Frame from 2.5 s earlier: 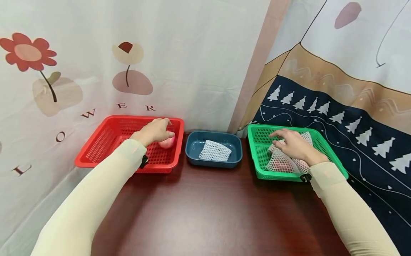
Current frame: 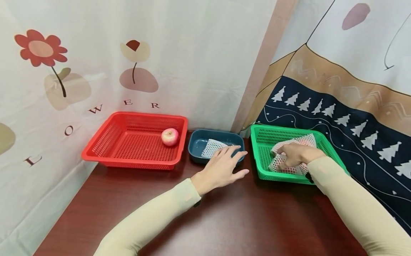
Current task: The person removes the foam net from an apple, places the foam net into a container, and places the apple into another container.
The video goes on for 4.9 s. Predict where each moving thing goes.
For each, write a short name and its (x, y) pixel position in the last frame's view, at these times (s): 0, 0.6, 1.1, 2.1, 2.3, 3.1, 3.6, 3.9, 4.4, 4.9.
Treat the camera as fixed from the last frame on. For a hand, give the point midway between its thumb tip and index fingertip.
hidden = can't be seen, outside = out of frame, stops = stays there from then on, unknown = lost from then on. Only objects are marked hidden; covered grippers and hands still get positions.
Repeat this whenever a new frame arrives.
red apple: (284, 166) (284, 166) (284, 166) (281, 165) (281, 165) (280, 164) (278, 159) (277, 155) (275, 151) (274, 148)
white foam net: (281, 166) (281, 166) (281, 166) (278, 164) (278, 164) (277, 163) (275, 159) (274, 155) (273, 151) (271, 149)
left hand: (242, 162) (252, 162) (256, 160) unknown
right hand: (272, 162) (274, 163) (274, 163) (273, 164) (272, 164) (273, 162) (269, 156) (268, 152) (267, 150) (265, 149)

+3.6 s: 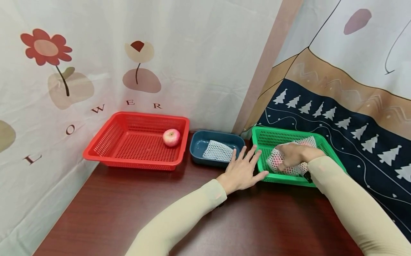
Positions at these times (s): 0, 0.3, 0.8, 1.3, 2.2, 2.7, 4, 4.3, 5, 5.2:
red apple: (279, 161) (278, 157) (277, 153) (275, 150) (272, 146) (268, 149) (242, 164) (239, 167) (231, 178) (228, 179)
white foam net: (276, 161) (275, 156) (274, 153) (273, 150) (270, 146) (266, 149) (241, 164) (237, 167) (229, 178) (227, 179)
right hand: (271, 158) (269, 154) (268, 152) (266, 151) (264, 146) (261, 147) (233, 163) (229, 167) (223, 176) (220, 179)

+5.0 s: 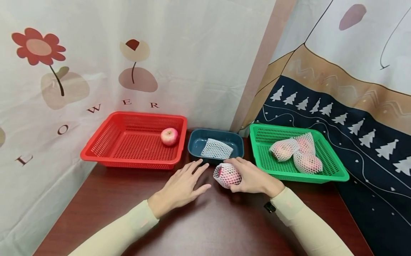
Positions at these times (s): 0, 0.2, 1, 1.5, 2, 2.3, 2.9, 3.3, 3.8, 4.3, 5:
red apple: (229, 176) (227, 177) (224, 181) (224, 182) (224, 181) (224, 180) (219, 178) (217, 178) (212, 180) (209, 180) (203, 176)
white foam net: (227, 176) (225, 177) (223, 181) (223, 181) (223, 181) (222, 179) (220, 177) (220, 177) (219, 177) (217, 176) (214, 174)
right hand: (221, 175) (219, 177) (214, 180) (215, 181) (216, 180) (215, 180) (210, 178) (210, 176) (208, 174) (207, 175) (211, 176)

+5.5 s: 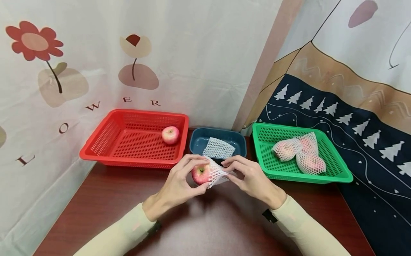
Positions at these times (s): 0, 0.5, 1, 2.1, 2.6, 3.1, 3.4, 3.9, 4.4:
red apple: (203, 174) (203, 171) (199, 171) (194, 167) (192, 163) (186, 159) (184, 156) (179, 151) (171, 144)
white foam net: (217, 173) (222, 172) (222, 175) (229, 152) (222, 143) (221, 138) (220, 136) (218, 143) (217, 145)
left hand: (204, 175) (202, 173) (197, 173) (193, 168) (190, 164) (185, 159) (183, 156) (178, 150) (171, 143)
right hand: (219, 176) (222, 172) (221, 169) (227, 147) (224, 135) (222, 132) (221, 132) (218, 140) (212, 152)

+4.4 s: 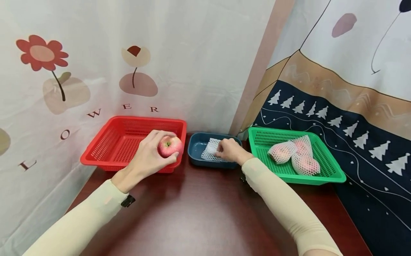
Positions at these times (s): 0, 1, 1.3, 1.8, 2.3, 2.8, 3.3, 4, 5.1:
red apple: (170, 146) (161, 141) (159, 139) (157, 137) (154, 134) stops
left hand: (169, 146) (159, 140) (156, 139) (153, 136) (150, 133) stops
right hand: (210, 155) (210, 155) (211, 156) (211, 152) (213, 150) (221, 148) (228, 149) (237, 147) (254, 145)

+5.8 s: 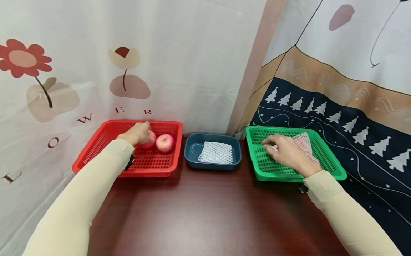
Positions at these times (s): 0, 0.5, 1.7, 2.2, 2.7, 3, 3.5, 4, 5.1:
left hand: (143, 135) (143, 137) (152, 132) (164, 140) (174, 147) (181, 150) (196, 156) (211, 161) (240, 165)
right hand: (257, 146) (261, 144) (268, 146) (269, 146) (269, 145) (268, 144) (268, 145) (268, 145) (266, 150)

